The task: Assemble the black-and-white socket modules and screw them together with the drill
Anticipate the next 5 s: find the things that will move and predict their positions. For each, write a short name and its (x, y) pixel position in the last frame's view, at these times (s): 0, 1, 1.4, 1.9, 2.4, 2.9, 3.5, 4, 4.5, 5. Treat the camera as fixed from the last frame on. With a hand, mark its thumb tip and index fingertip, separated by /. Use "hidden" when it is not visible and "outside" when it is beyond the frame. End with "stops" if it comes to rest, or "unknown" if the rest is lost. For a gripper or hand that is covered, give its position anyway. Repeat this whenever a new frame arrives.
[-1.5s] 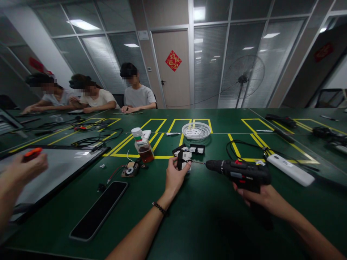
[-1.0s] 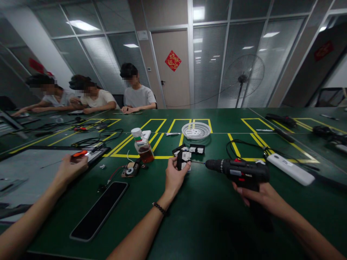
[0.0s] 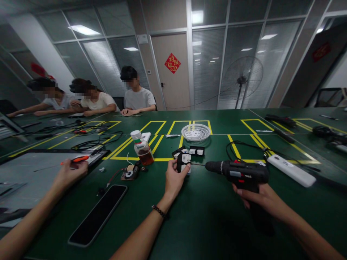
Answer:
black cordless drill: (246, 176) (247, 173) (251, 167) (253, 166) stops
black-and-white socket module: (183, 162) (184, 163) (184, 163) (188, 164) (190, 165) (192, 166) (195, 168) (195, 170) stops
left hand: (189, 165)/(181, 161) (187, 163)/(183, 161) (183, 162)/(186, 161) (190, 167)/(190, 163) (198, 173)/(187, 157) (196, 174)/(190, 157) (199, 176)/(193, 161) (200, 175)/(193, 161) (198, 174)/(195, 163) (198, 175)/(196, 165)
right hand: (239, 191)/(236, 188) (240, 189)/(237, 188) (247, 176)/(239, 174) (250, 166)/(251, 172) (204, 174)/(205, 160) (197, 172)/(196, 172) (200, 168)/(200, 178) (202, 168)/(202, 179) (203, 174)/(199, 167) (201, 176)/(198, 167)

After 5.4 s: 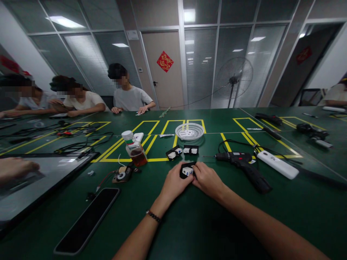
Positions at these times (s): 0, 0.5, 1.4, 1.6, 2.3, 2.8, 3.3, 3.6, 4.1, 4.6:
black-and-white socket module: (188, 170) (186, 169) (189, 166) (189, 165) (189, 166) (188, 165) (189, 166) (189, 166) (189, 165) (186, 162)
left hand: (191, 175)/(191, 165) (190, 172)/(190, 164) (192, 170)/(188, 160) (193, 171)/(187, 158) (193, 171)/(187, 157) (191, 171)/(187, 157) (193, 172)/(187, 158) (193, 171)/(187, 158) (193, 172)/(187, 158) (187, 166)/(184, 158)
right hand: (194, 178)/(191, 170) (194, 174)/(188, 166) (197, 169)/(194, 166) (197, 169)/(195, 165) (196, 170)/(195, 167) (198, 169)/(196, 167) (198, 167)/(197, 165) (198, 167)/(197, 165) (198, 167)/(195, 164) (199, 165)/(197, 162)

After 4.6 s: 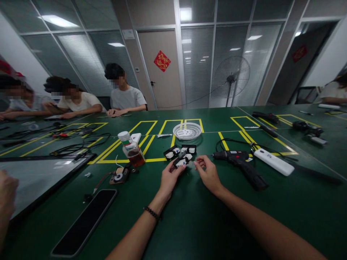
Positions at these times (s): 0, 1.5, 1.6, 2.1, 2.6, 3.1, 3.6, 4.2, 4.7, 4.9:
left hand: (184, 165)/(181, 157) (185, 166)/(185, 161) (185, 166)/(185, 161) (186, 168)/(185, 159) (187, 168)/(185, 159) (187, 168)/(185, 160) (180, 164)/(182, 162) (182, 164)/(182, 162) (187, 173)/(188, 155) (188, 169)/(180, 153)
right hand: (196, 164)/(195, 161) (190, 158)/(188, 160) (190, 158)/(188, 160) (190, 160)/(188, 158) (190, 162)/(188, 160) (190, 161)/(189, 158) (242, 167)/(248, 165) (244, 169)/(248, 166) (218, 166)/(219, 162) (214, 166)/(213, 163)

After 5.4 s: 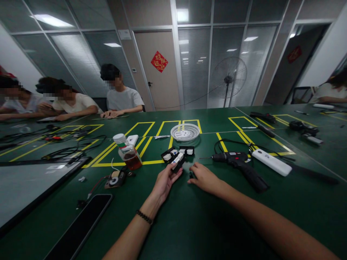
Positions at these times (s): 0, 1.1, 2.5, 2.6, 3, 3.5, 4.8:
black-and-white socket module: (178, 161) (179, 164) (180, 166) (180, 166) (180, 167) (180, 171) (179, 168)
left hand: (175, 164)/(178, 163) (176, 165)/(178, 164) (184, 171)/(180, 163) (184, 171)/(180, 163) (184, 171)/(181, 164) (180, 169)/(181, 167) (185, 171)/(178, 159)
right hand: (189, 183)/(188, 171) (195, 170)/(194, 170) (190, 166)/(183, 161) (189, 167)/(183, 161) (189, 167)/(183, 161) (186, 169)/(181, 163) (189, 173)/(184, 166)

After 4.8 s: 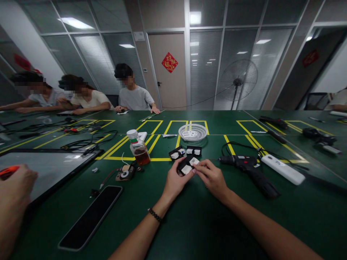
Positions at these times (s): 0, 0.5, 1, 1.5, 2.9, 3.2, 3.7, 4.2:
left hand: (194, 170)/(188, 158) (190, 167)/(186, 159) (184, 162)/(185, 162) (185, 163)/(186, 162) (189, 165)/(190, 162) (189, 165)/(191, 163) (186, 164)/(189, 163) (189, 165)/(190, 164)
right hand: (199, 172)/(193, 165) (199, 169)/(196, 161) (199, 172)/(199, 173) (199, 165)/(197, 166) (193, 166)/(195, 166) (198, 163)/(199, 164) (208, 189)/(206, 187) (207, 178)/(205, 180)

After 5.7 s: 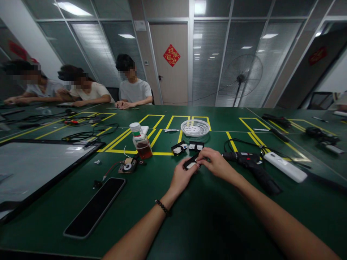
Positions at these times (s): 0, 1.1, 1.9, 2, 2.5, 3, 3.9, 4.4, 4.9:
left hand: (198, 165)/(195, 159) (189, 157)/(193, 156) (193, 160)/(194, 156) (193, 160)/(195, 157) (192, 159)/(195, 162) (192, 161)/(194, 165) (194, 161)/(197, 163) stops
right hand: (201, 161)/(199, 162) (200, 161)/(200, 158) (199, 162)/(198, 155) stops

